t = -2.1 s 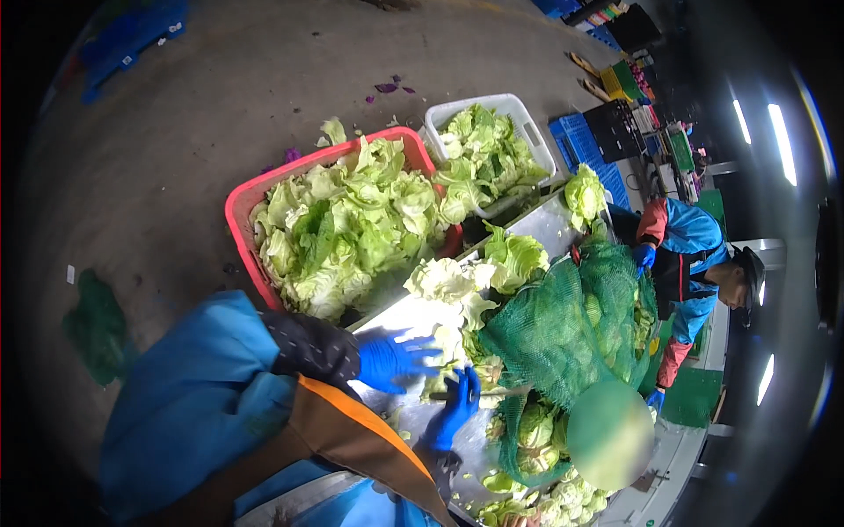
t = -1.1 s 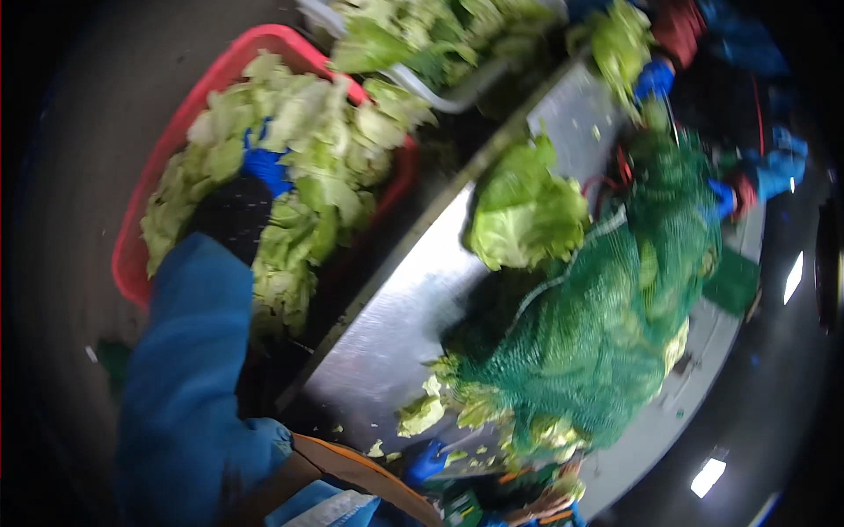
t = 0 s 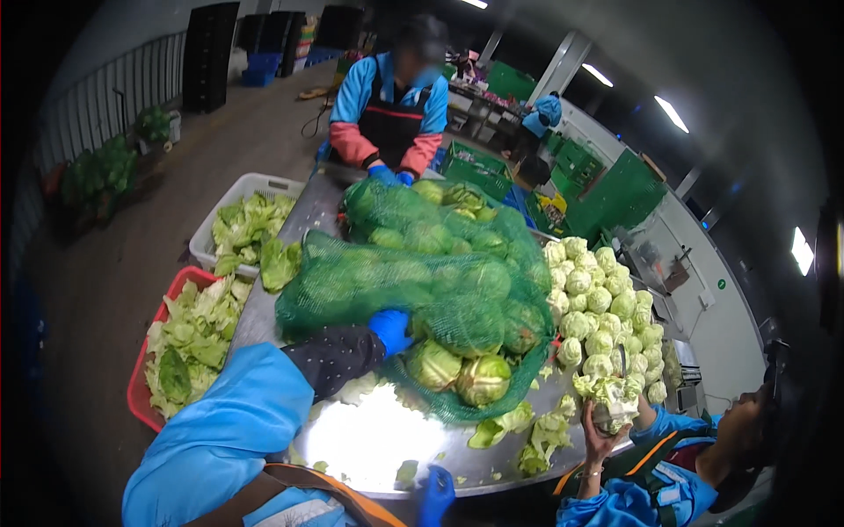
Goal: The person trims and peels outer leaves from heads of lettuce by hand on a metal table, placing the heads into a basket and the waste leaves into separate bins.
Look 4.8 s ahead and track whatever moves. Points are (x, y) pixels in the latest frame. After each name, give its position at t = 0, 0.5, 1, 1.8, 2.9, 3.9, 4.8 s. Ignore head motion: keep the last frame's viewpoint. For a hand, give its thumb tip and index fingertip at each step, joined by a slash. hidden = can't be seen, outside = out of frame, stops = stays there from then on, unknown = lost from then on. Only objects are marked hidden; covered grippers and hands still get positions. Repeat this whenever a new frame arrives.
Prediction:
curved trimming knife: (439, 472) (465, 480) (421, 461) (348, 431) (356, 416) (351, 411) (371, 427)
head of green lettuce: hidden (372, 326) (372, 426) (319, 420) (298, 425) (324, 411) (301, 426)
left hand: (413, 348)/(409, 328) (378, 327)/(375, 297) (357, 437)/(362, 394) (323, 452)/(308, 392) (300, 458)/(287, 400) (333, 439)/(313, 383) (299, 447)/(284, 428)
right hand: (430, 473)/(429, 469) (439, 481)/(439, 477) (414, 450)/(418, 440) (352, 462)/(353, 450) (341, 439)/(342, 434) (352, 426)/(360, 413) (345, 427)/(363, 407)

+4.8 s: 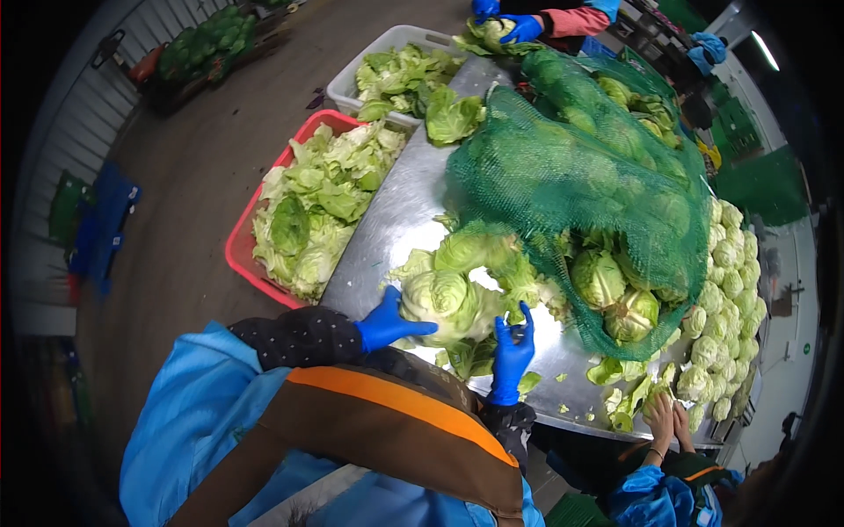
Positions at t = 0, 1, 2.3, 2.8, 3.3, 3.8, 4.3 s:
curved trimming knife: (517, 327) (514, 279) (477, 320) (531, 306) (498, 340) (510, 322) (548, 299)
head of green lettuce: (438, 304) (457, 296) (474, 313) (472, 319) (458, 302) (496, 311) (491, 319)
left hand: (431, 330)/(415, 302) (461, 323)/(480, 248) (474, 348)/(463, 271) (472, 353)/(473, 276) (460, 326)/(437, 293) (495, 345)/(492, 268) (490, 351)/(496, 279)
right hand: (489, 319)/(515, 301) (497, 295)/(511, 282) (483, 348)/(511, 319) (504, 322)/(523, 321) (483, 335)/(514, 313) (508, 348)/(535, 325) (522, 319)/(540, 312)

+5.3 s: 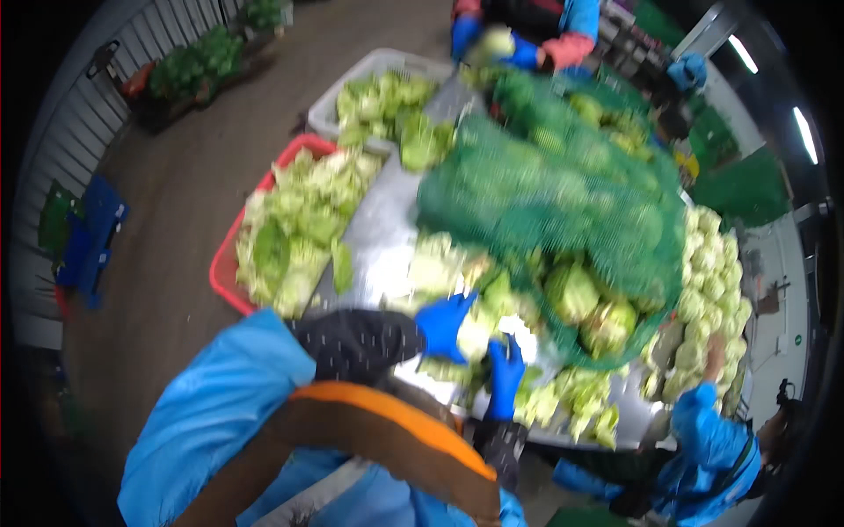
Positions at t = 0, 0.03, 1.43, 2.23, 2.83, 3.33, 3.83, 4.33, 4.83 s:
curved trimming knife: (504, 343) (511, 348) (505, 356) (512, 321) (515, 319) (499, 343) (493, 327) (448, 320) (477, 287)
head of green lettuce: (470, 332) (473, 335) (477, 335) (461, 339) (451, 350) (438, 349) (434, 336) (435, 314) (433, 324)
left hand: (458, 361)/(473, 295) (462, 363)/(474, 296) (474, 360)/(482, 297) (455, 365)/(464, 303) (432, 376)/(450, 320) (448, 332)/(452, 309) (423, 332)/(468, 286) (447, 342)/(429, 280) (437, 352)/(426, 288)
right hand: (482, 349)/(494, 336) (487, 352)/(504, 342) (493, 371)/(499, 363) (491, 340)/(512, 325) (498, 322)/(514, 318) (460, 367)/(494, 347) (449, 355)/(481, 323) (456, 349)/(475, 326) (463, 314)/(483, 303)

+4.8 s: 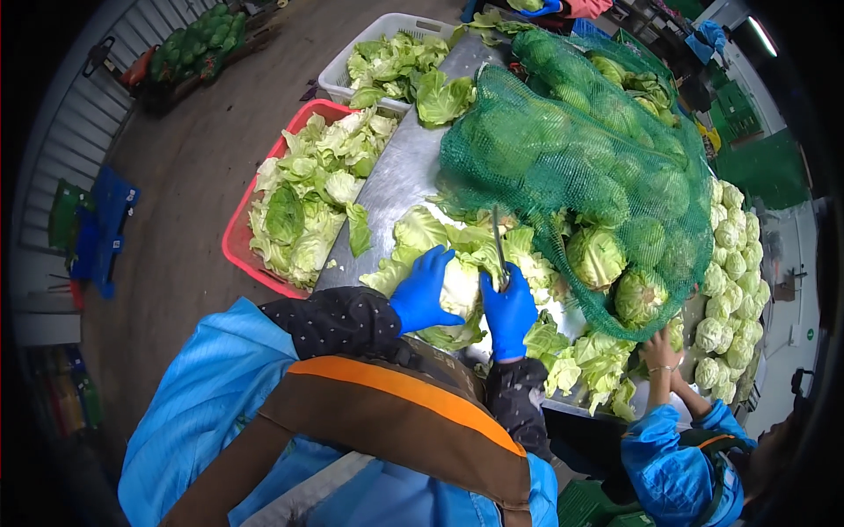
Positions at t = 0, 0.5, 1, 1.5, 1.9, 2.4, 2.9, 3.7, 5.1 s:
curved trimming knife: (500, 248) (492, 302) (491, 262) (475, 274) (478, 273) (488, 302) (481, 306) (485, 290) (548, 321)
head of green lettuce: (454, 287) (442, 277) (441, 271) (422, 265) (413, 253) (450, 293) (465, 294) (470, 297) (449, 294)
left hand: (458, 316)/(447, 249) (450, 307)/(414, 253) (448, 303)/(417, 248) (426, 296)/(416, 232) (415, 247)/(428, 236) (434, 307)/(437, 314) (470, 328)/(469, 255) (477, 328)/(473, 257) (446, 323)/(455, 274)
right hand: (485, 276)/(506, 265) (469, 307)/(505, 282) (485, 300)/(491, 286) (456, 298)/(471, 285) (463, 292)/(477, 282) (455, 319)/(484, 277) (482, 333)/(514, 306) (487, 318)/(515, 303) (534, 314)/(553, 311)

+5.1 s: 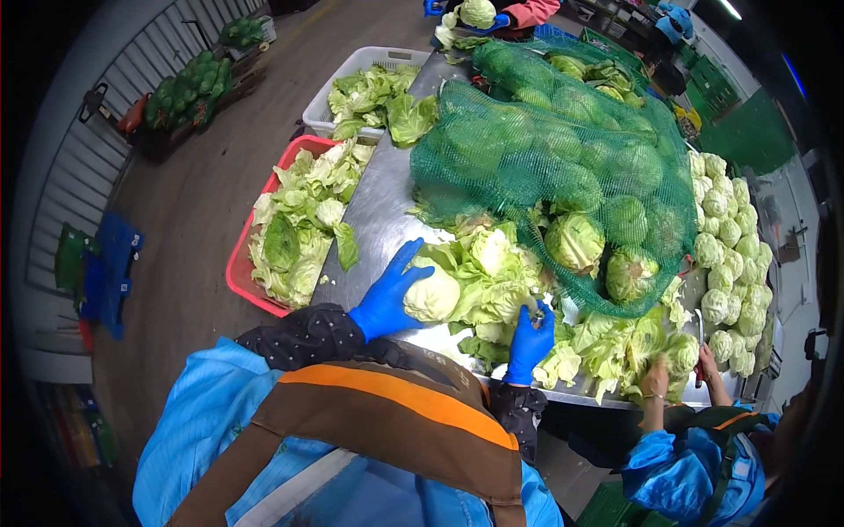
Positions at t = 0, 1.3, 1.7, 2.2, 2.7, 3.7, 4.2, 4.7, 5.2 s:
curved trimming knife: (537, 311) (528, 257) (524, 234) (525, 261) (521, 259) (490, 272) (524, 268) (563, 273) (530, 249)
head of green lettuce: (430, 292) (429, 240) (466, 276) (474, 268) (472, 269) (446, 298) (485, 276) (456, 262) (493, 269)
left hand: (431, 321)/(432, 273) (417, 272)/(406, 204) (433, 249)/(450, 255) (485, 284)/(502, 251) (459, 260)/(449, 183) (441, 282)/(456, 259) (429, 249)/(405, 197) (421, 218)/(468, 235) (452, 294)/(453, 246)
right hand: (521, 306)/(540, 301) (513, 270)/(518, 261) (503, 286)/(489, 259) (500, 290)/(486, 270) (502, 291)/(473, 276) (478, 298)/(455, 289) (516, 286)/(487, 278) (515, 296)/(527, 260) (532, 282)/(499, 257)

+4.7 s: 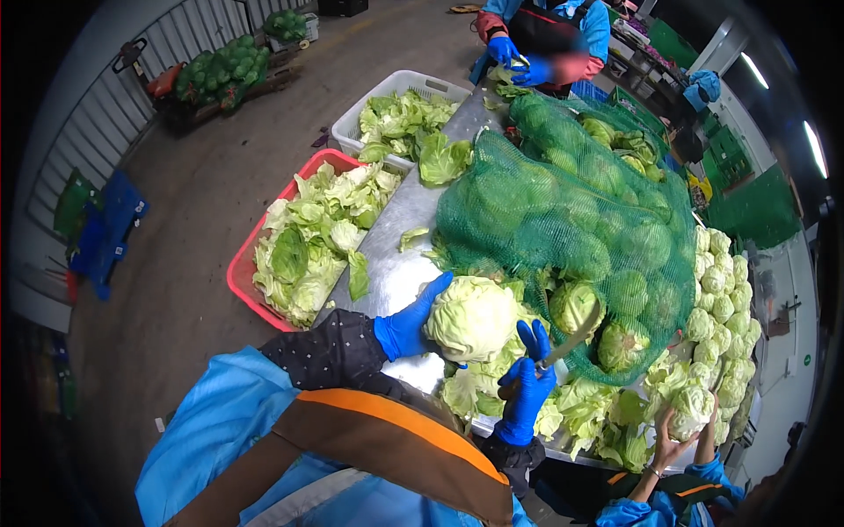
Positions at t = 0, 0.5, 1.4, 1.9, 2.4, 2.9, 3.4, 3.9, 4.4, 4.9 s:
curved trimming knife: (567, 344) (540, 315) (438, 398) (501, 386) (564, 395) (677, 370) (655, 372) (583, 408) (467, 317) (330, 206)
head of green lettuce: (472, 319) (504, 330) (417, 381) (458, 367) (596, 353) (706, 345) (696, 355) (696, 355) hidden hidden
large heap of loose leaves: (491, 375) (491, 375) (491, 375) (491, 375) (491, 375) (491, 375) (491, 375) (533, 378) (411, 315) (287, 219)
left hand: (447, 271)/(486, 294) (461, 347)/(469, 301) (404, 406)/(431, 348) (456, 335)/(459, 343) (472, 361)/(478, 323) (453, 383)/(473, 326) (442, 383)/(463, 326) (464, 402)/(491, 344) (403, 354)/(424, 310) (291, 267)/(283, 253)
right hand: (520, 359)/(536, 327) (535, 345)/(509, 318) (462, 406)/(458, 401) (483, 395)/(500, 351) (616, 371)/(594, 341) (704, 362)/(698, 342) (648, 373)/(659, 366) (574, 405)/(585, 399) (499, 363)/(489, 347) (318, 235)/(323, 224)

